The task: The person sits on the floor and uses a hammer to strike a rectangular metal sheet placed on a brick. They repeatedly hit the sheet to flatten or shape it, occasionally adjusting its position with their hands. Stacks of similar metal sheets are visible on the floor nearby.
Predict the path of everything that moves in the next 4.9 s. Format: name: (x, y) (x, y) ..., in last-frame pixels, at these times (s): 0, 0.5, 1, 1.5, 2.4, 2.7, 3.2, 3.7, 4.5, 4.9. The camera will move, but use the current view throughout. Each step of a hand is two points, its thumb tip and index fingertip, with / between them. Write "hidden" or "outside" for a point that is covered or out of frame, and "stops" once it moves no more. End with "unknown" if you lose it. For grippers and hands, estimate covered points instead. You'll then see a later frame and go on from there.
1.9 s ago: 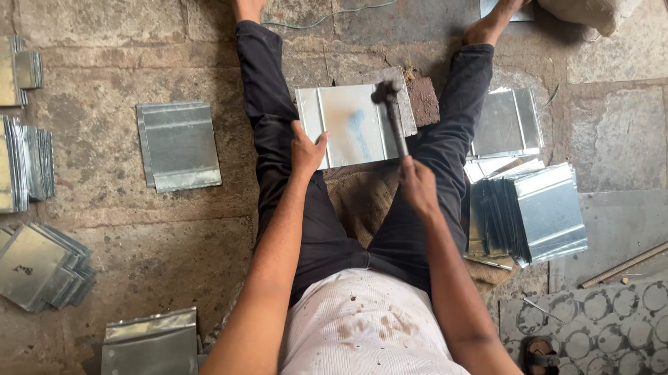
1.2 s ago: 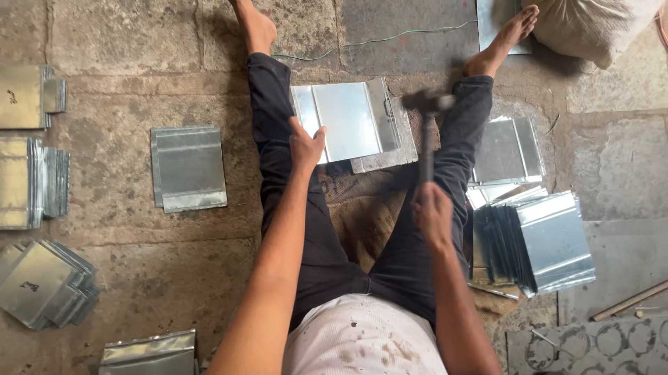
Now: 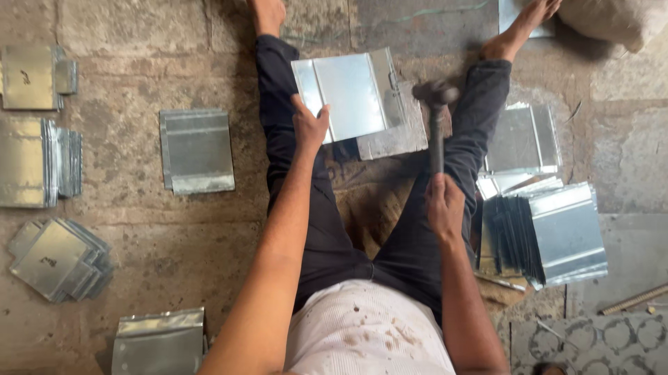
ball-peen hammer: (436, 135) (416, 153) (422, 160) (412, 154) (464, 188) (464, 188) (464, 188) (449, 155) (530, 180) (432, 178)
ridged rectangular metal sheet: (348, 96) (344, 90) (357, 117) (378, 117) (378, 117) (378, 117) (369, 111) (367, 117) (361, 111) (346, 115)
left hand: (327, 108)/(305, 101) (325, 100)/(303, 94) (344, 153)/(324, 149) (352, 182)/(347, 179) outside (410, 181)/(400, 195) (344, 111)/(325, 101) (353, 146)/(345, 148) (327, 119)/(313, 116) (325, 126)/(308, 117)
right hand: (439, 178)/(428, 196) (426, 184)/(416, 200) (412, 187)/(417, 197) (408, 187)/(415, 175) (281, 318)/(293, 325) (407, 178)/(399, 167) (385, 174)/(377, 181) (381, 170)/(380, 187) (400, 197)/(406, 193) (391, 203)/(397, 201)

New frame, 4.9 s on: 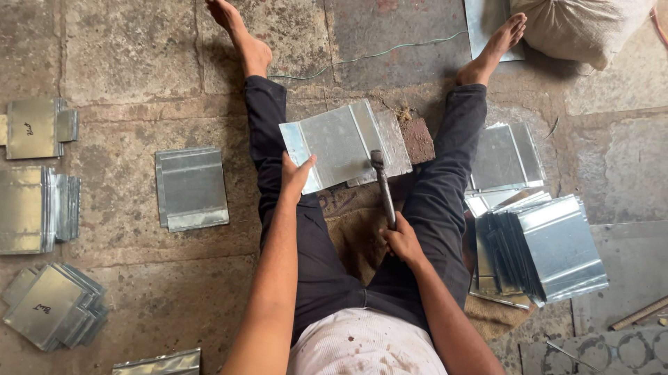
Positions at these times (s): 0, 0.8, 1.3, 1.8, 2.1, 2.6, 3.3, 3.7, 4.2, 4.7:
ball-peen hammer: (385, 192) (358, 213) (354, 208) (354, 205) (394, 187) (360, 184) (360, 157) (365, 176) (335, 193) (349, 193)
ridged rectangular metal sheet: (332, 146) (329, 149) (331, 151) (329, 164) (330, 161) (331, 161) (335, 167) (331, 155) (338, 139) (337, 139)
left hand: (313, 157)/(297, 149) (305, 157)/(282, 146) (305, 161)/(285, 148) (303, 171)/(281, 156) (302, 169)/(284, 155) (304, 169)/(291, 156) (308, 175)/(292, 159) (305, 164)/(287, 152) (317, 154)/(297, 138) (315, 155)/(297, 138)
right hand: (380, 226)/(386, 224) (410, 217)/(404, 236) (408, 204)/(406, 223) (404, 195)/(400, 217) (427, 196)/(412, 212) (406, 187)/(398, 202) (406, 167)/(402, 186) (412, 186)/(405, 206) (401, 203)/(395, 218) (403, 206)/(402, 227)

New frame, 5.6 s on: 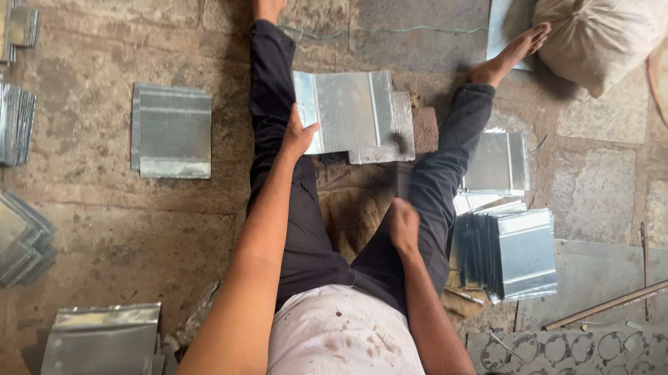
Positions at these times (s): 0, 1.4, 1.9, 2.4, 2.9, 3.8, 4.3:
ball-peen hammer: (402, 175) (433, 176) (601, 262) (417, 160) (403, 180) (423, 182) (423, 167)
ridged rectangular metal sheet: (344, 111) (345, 114) (345, 117) (341, 120) (335, 136) (362, 104) (358, 112)
left hand: (316, 125)/(297, 103) (315, 127)/(294, 106) (317, 130)/(293, 105) (310, 135)/(303, 116) (308, 149)/(298, 134) (326, 100)/(316, 78) (327, 111)/(312, 104)
right hand: (401, 194)/(397, 211) (422, 192)/(411, 193) (571, 264)/(541, 231) (418, 192)/(406, 206) (399, 199)/(398, 206) (414, 207)/(423, 192) (420, 188)/(413, 197)

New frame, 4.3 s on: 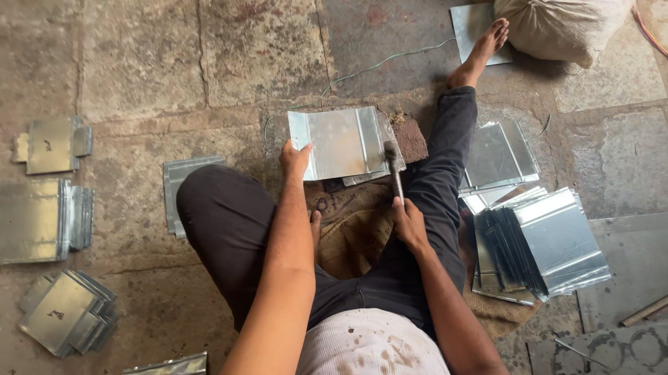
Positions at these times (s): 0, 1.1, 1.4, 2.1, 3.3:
ball-peen hammer: (397, 179) (554, 226) (404, 174) (422, 166) (547, 173)
ridged rectangular metal sheet: (337, 143) (345, 143) (344, 143) (347, 143) (353, 153)
left hand: (309, 147)/(296, 143) (322, 148)/(302, 136) (320, 150)/(296, 140) (322, 149)/(299, 141) (327, 158)/(304, 149)
right hand: (397, 199)/(394, 209) (516, 228)/(479, 203) (397, 196)/(401, 198) (419, 196)/(412, 195) (503, 184)/(469, 167)

